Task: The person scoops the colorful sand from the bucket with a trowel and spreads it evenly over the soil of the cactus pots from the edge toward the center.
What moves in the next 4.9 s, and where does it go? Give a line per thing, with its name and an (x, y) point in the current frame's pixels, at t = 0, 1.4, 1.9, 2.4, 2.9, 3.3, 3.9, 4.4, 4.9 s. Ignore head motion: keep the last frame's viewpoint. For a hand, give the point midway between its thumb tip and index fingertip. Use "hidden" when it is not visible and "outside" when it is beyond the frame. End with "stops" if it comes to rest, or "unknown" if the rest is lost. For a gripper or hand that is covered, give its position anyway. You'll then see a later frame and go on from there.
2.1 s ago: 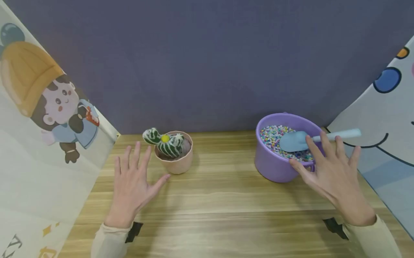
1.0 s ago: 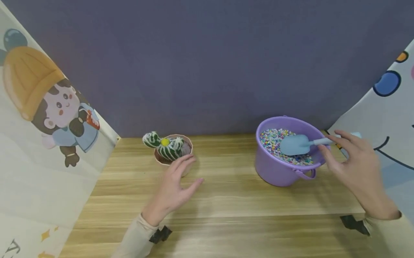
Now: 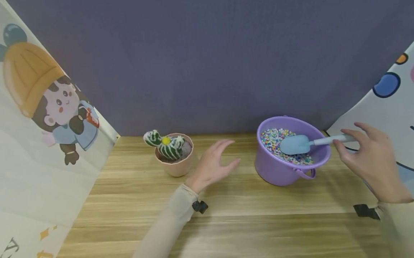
light blue trowel: (312, 143) (313, 144) (327, 141) (330, 142) (312, 144) (297, 144) (305, 143) (308, 141) (310, 143)
left hand: (239, 150) (273, 146) stops
right hand: (346, 138) (331, 144) (349, 141) (351, 142) (328, 144) (311, 144) (322, 143) (328, 143) (327, 143)

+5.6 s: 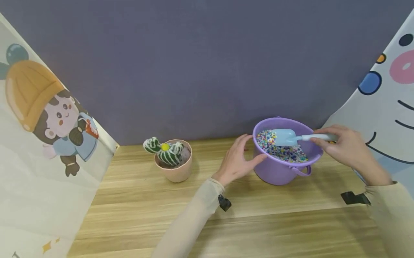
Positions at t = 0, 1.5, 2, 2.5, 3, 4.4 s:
light blue trowel: (299, 138) (273, 142) (264, 140) (254, 143) (244, 146) (221, 147)
left hand: (262, 145) (232, 150) (224, 154) (209, 156) (190, 158) (156, 160)
right hand: (318, 139) (289, 141) (279, 139) (267, 142) (257, 144) (232, 145)

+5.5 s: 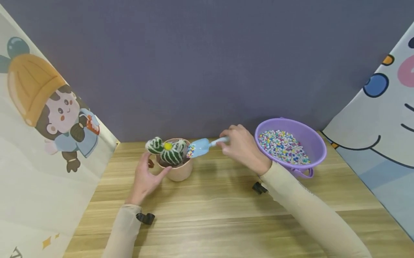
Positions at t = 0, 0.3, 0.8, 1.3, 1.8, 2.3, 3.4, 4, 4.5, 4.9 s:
left hand: (163, 159) (166, 160) (169, 161) (171, 162) (171, 162) (171, 158) stops

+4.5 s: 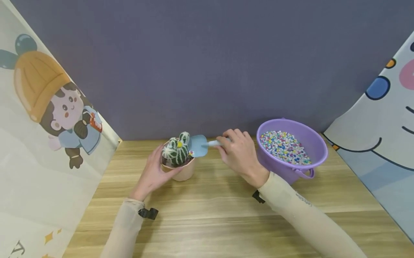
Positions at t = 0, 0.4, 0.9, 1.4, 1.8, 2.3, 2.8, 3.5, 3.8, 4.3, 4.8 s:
light blue trowel: (209, 144) (210, 143) (211, 144) (216, 146) (218, 146) (224, 145) (232, 143) (247, 138) (257, 135) (278, 133) (287, 138)
left hand: (175, 156) (175, 156) (174, 156) (175, 156) (168, 152) (170, 148) (182, 147) (217, 155) (233, 155) (250, 152) (260, 150)
right hand: (218, 143) (219, 144) (220, 145) (225, 146) (228, 147) (235, 146) (244, 145) (262, 140) (273, 138) (293, 137) (303, 141)

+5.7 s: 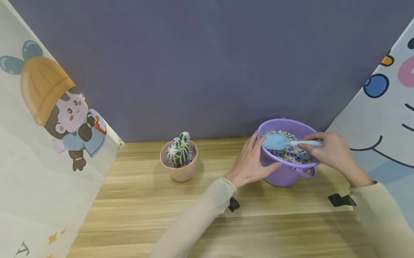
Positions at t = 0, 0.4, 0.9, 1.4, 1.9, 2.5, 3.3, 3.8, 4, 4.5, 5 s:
light blue trowel: (290, 143) (291, 142) (295, 142) (317, 143) (303, 147) (301, 148) (308, 146) (307, 146) (307, 145) (300, 145) (293, 146)
right hand: (305, 144) (304, 142) (309, 144) (333, 143) (318, 148) (318, 148) (326, 148) (325, 148) (324, 147) (316, 146) (308, 147)

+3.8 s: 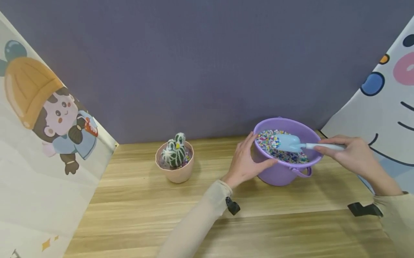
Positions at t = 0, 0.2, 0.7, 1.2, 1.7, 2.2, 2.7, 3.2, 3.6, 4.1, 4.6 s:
light blue trowel: (304, 145) (304, 145) (297, 144) (290, 146) (282, 148) (274, 148) (267, 148) (258, 148) (251, 149) (242, 152) (231, 157)
left hand: (269, 147) (265, 147) (255, 150) (250, 153) (244, 155) (238, 156) (231, 160) (225, 163) (219, 165) (206, 168) (176, 175)
right hand: (322, 147) (321, 146) (313, 145) (305, 146) (296, 148) (289, 148) (281, 148) (271, 148) (264, 148) (253, 150) (243, 156)

